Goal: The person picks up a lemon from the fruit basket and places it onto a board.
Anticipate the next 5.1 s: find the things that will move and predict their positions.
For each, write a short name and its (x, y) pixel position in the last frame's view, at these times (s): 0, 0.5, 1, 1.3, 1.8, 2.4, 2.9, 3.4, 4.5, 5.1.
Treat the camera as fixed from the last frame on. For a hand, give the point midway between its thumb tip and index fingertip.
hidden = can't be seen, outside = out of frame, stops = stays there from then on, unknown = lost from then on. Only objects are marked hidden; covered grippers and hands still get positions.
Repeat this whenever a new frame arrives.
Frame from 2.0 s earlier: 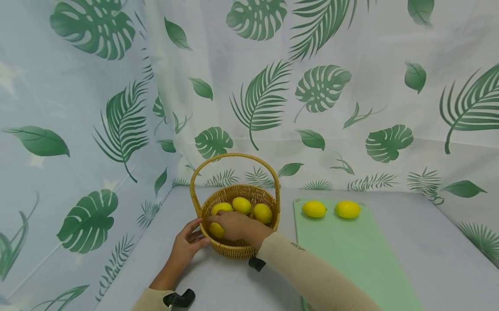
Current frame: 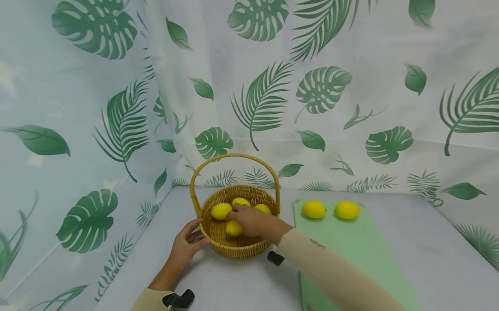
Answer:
yellow lemon: (235, 228) (236, 225) (236, 224) (240, 224) (247, 224) (260, 222) (269, 220) (281, 219) (300, 226) (307, 228)
right hand: (242, 224) (245, 221) (246, 221) (249, 222) (257, 224) (268, 222) (278, 220) (288, 219) (308, 226) (315, 227)

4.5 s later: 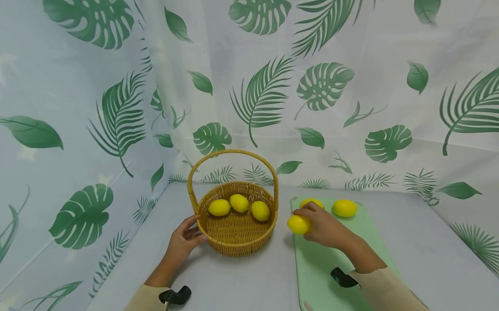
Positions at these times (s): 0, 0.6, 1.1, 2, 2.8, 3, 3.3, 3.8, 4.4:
yellow lemon: (299, 224) (305, 227) (308, 227) (316, 230) (318, 233) (319, 234) (320, 234) (319, 234) (322, 238)
right hand: (307, 224) (313, 225) (316, 227) (322, 227) stops

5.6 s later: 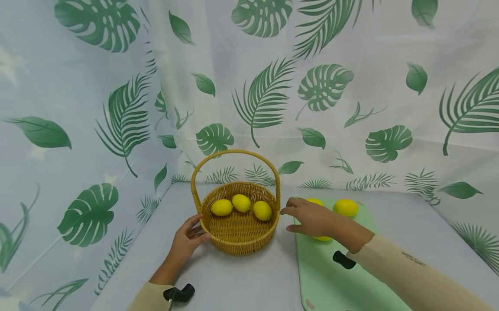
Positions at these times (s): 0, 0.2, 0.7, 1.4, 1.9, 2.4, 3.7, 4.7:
yellow lemon: (263, 210) (263, 210) (263, 210) (263, 210) (263, 210) (259, 211) (252, 215) (253, 221)
right hand: (291, 223) (286, 221) (275, 218) (266, 219) (265, 219) (263, 219) (256, 213) (258, 217)

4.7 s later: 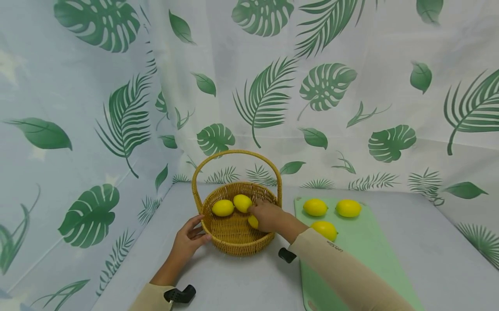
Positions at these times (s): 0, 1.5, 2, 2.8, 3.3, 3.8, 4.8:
yellow lemon: (254, 221) (252, 219) (252, 219) (253, 219) (257, 220) (260, 218) (266, 215)
right hand: (260, 218) (260, 215) (260, 215) (263, 217) (266, 218) (270, 217) (275, 213)

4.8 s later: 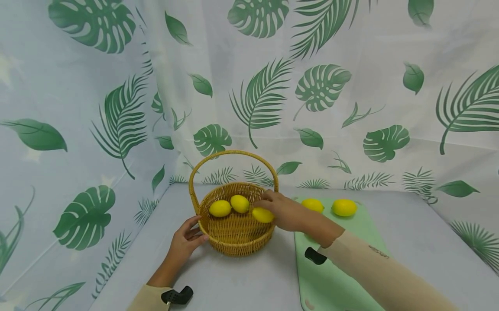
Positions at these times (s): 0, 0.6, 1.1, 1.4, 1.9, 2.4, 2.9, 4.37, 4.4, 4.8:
yellow lemon: (263, 215) (269, 215) (275, 215) (279, 215) (284, 215) (293, 215) (302, 216) (327, 221) (328, 221) (334, 223)
right hand: (272, 213) (277, 215) (284, 215) (288, 216) (291, 215) (302, 216) (309, 218) (335, 222) (335, 222) (342, 223)

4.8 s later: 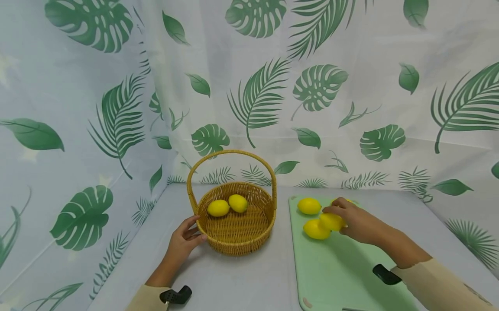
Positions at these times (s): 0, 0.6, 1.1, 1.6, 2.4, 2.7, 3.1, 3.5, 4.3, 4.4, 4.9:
yellow lemon: (331, 221) (339, 224) (348, 226) (352, 228) stops
right hand: (339, 222) (346, 225) (354, 226) (357, 229) stops

